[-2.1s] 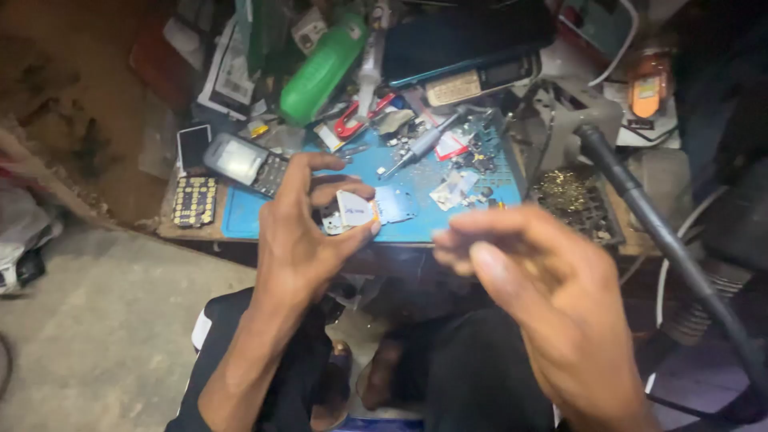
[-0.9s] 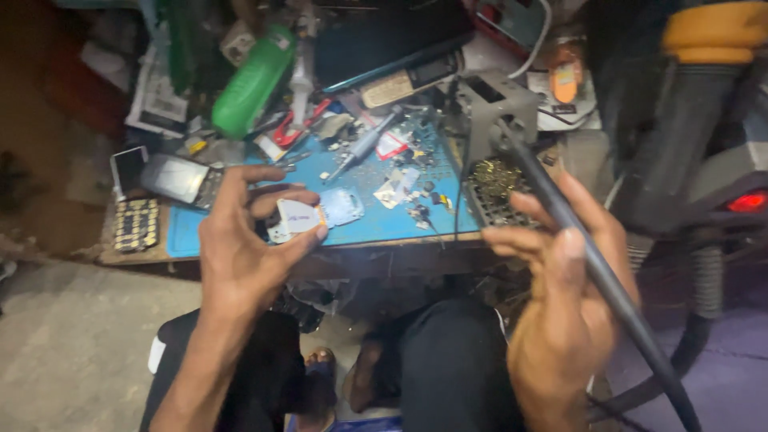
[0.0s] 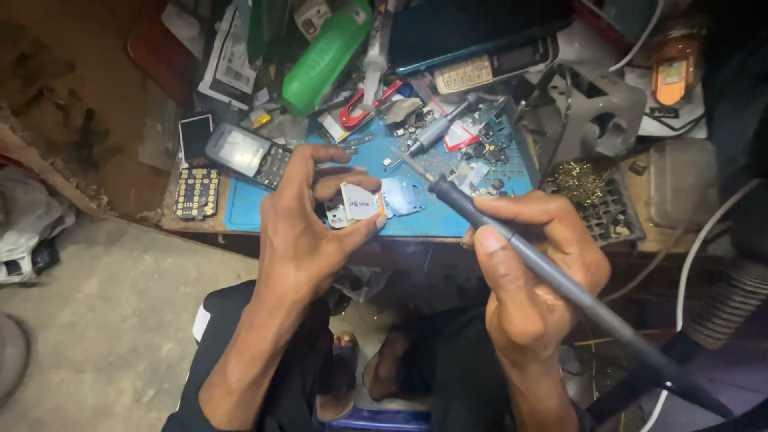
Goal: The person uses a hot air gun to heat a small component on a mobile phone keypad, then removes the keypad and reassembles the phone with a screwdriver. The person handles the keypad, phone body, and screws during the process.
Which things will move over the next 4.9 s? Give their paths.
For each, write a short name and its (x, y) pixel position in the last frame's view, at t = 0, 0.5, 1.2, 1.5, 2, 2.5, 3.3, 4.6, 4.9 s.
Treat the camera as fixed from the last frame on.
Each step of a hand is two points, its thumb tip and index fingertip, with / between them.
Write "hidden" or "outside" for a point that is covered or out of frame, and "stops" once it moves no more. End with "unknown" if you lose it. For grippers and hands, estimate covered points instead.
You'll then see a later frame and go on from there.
grey soldering iron: (552, 278) (524, 294) (511, 295) (513, 296) (517, 298) (518, 300) (524, 303) stops
right hand: (489, 236)/(490, 211) (451, 250)/(452, 237) (445, 251)/(445, 236) (447, 253)/(448, 235) (451, 260)/(448, 243) (451, 261)/(452, 243) (455, 266)/(453, 250) stops

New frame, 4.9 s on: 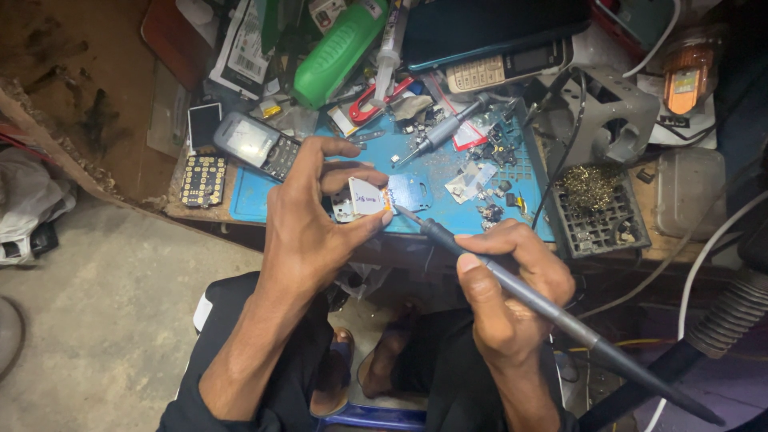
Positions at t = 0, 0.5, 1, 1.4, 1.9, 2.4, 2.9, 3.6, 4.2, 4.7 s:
grey soldering iron: (538, 301) (533, 301) (524, 298) stops
left hand: (387, 214)/(352, 149) (388, 215)/(353, 149) (387, 214)/(353, 151) (387, 214)/(352, 150) (387, 214)/(352, 150) (388, 216)/(351, 148) (388, 218)/(351, 149) (386, 214)/(352, 150) (389, 215)/(345, 138) (391, 219)/(335, 126)
right hand: (468, 260)/(467, 246) (465, 255)/(464, 243) (459, 253)/(459, 241) (457, 250)/(458, 239) (457, 250)/(456, 241) (454, 250)/(454, 238) (453, 250)/(454, 239) (458, 252)/(458, 240) stops

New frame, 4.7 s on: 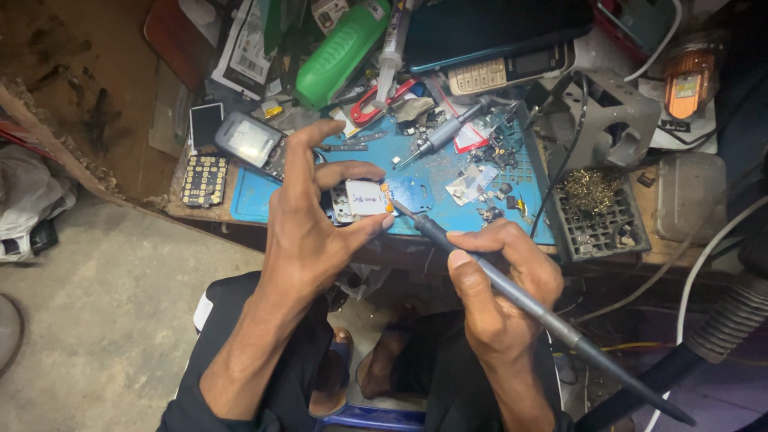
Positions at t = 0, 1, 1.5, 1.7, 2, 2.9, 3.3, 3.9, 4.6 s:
grey soldering iron: (522, 299) (538, 292) (541, 289) (539, 289) (540, 289) (509, 291) (509, 300) (512, 310) (522, 304)
left hand: (392, 219)/(336, 125) (383, 217)/(345, 131) (371, 228)/(346, 180) (370, 231)/(349, 186) (366, 224)/(345, 184) (367, 215)/(343, 172) (369, 216)/(347, 168) (372, 221)/(349, 171) (389, 211)/(368, 164)
right hand: (460, 255)/(459, 244) (477, 253)/(472, 238) (484, 252)/(483, 236) (482, 251)/(481, 235) (483, 250)/(482, 234) (464, 243)/(471, 214) (462, 256)/(462, 230) (458, 256)/(454, 243) (469, 252)/(465, 241)

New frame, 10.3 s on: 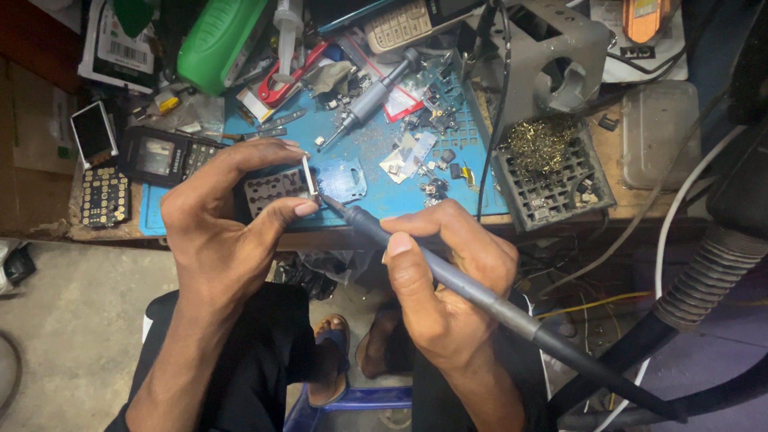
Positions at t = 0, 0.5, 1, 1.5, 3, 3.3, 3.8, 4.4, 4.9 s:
right hand: (396, 238)/(392, 226) (406, 236)/(404, 228) (399, 241)/(397, 232) (405, 240)/(403, 231) (405, 245)/(405, 240) (403, 245)/(404, 237) (405, 244)/(403, 236) (407, 241)/(404, 236) (395, 238)/(396, 229)

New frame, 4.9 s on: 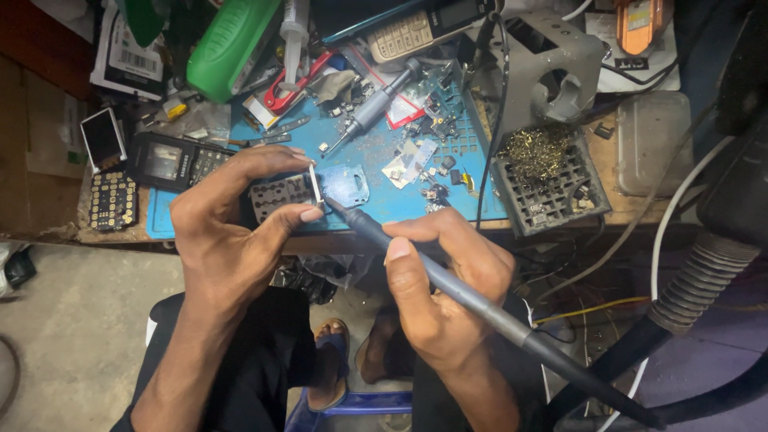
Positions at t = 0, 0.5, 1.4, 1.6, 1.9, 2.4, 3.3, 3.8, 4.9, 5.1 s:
grey soldering iron: (475, 302) (475, 304) (469, 302) (462, 299) (464, 301) (459, 301) (471, 304) (476, 307) (480, 315) (479, 317)
right hand: (396, 243)/(398, 234) (393, 243)/(397, 235) (395, 242)/(397, 230) (391, 241)/(395, 232) (393, 242)/(395, 233) (389, 239)/(391, 229) (393, 243)/(395, 234) (397, 250)/(398, 241) (405, 257)/(411, 251) (405, 259)/(408, 252)

